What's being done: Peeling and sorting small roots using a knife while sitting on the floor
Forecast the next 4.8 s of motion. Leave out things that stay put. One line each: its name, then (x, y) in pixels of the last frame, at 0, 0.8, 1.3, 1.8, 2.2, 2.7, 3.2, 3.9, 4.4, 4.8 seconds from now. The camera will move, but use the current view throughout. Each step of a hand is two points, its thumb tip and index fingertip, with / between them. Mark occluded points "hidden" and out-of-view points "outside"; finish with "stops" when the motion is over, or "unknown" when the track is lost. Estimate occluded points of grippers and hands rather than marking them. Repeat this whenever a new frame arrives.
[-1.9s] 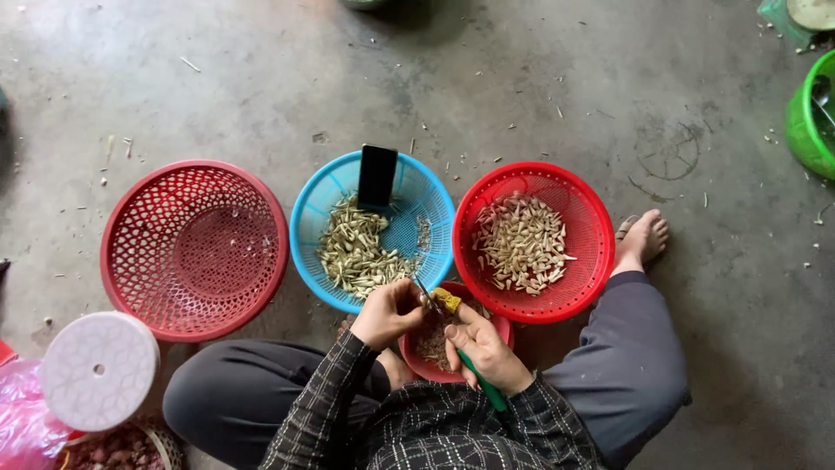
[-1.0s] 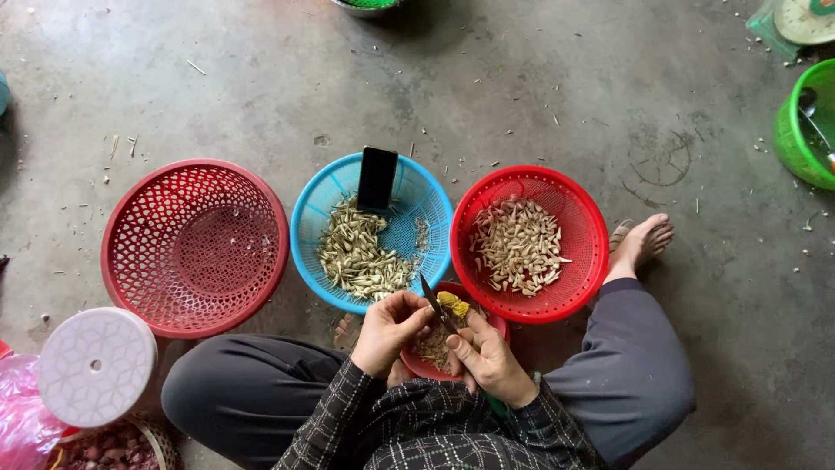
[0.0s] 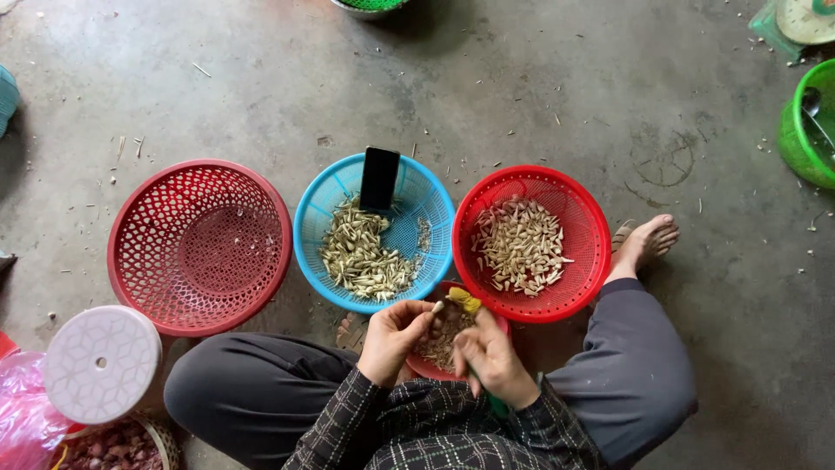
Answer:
green-handled knife: (463, 347) (452, 347) (456, 351) (454, 345) (461, 355) (477, 358) (476, 362) (460, 351) stops
left hand: (431, 316)/(436, 312) (421, 318)/(425, 318) (427, 321)/(426, 315) (425, 320)/(424, 311) (427, 322)/(413, 284) (425, 320)/(402, 275) (428, 324)/(399, 270) (434, 319)/(430, 308) stops
right hand: (459, 338)/(454, 297) (448, 350)/(447, 338) (449, 350)/(450, 296) (448, 348)/(446, 307) (453, 349)/(448, 332) (474, 332)/(456, 301) (473, 341)/(458, 298) (461, 340)/(442, 316) stops

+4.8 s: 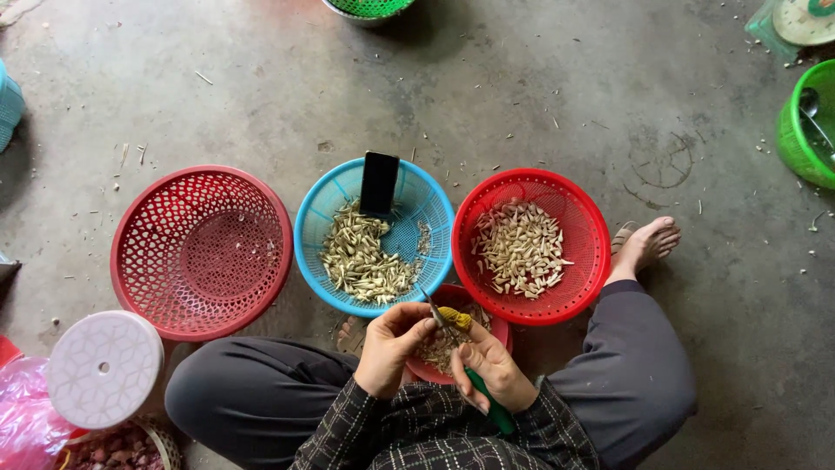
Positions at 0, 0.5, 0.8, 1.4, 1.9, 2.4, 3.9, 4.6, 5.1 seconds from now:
green-handled knife: (462, 358) (464, 358) (461, 362) (460, 361) (462, 362) (470, 354) (494, 346) (476, 368) (475, 370)
left hand: (429, 325)/(431, 311) (434, 327)/(430, 310) (432, 332)/(431, 310) (433, 334)/(427, 317) (433, 329)/(429, 314) (423, 319)/(426, 305) (398, 251)/(397, 251) (433, 324)/(437, 323) (434, 326)/(439, 327)
right hand: (464, 348)/(443, 314) (467, 347)/(446, 315) (458, 355)/(442, 315) (464, 351)/(440, 312) (459, 351)/(442, 321) (470, 337)/(457, 302) (486, 326)/(490, 287) (472, 352)/(452, 312) (469, 355)/(450, 320)

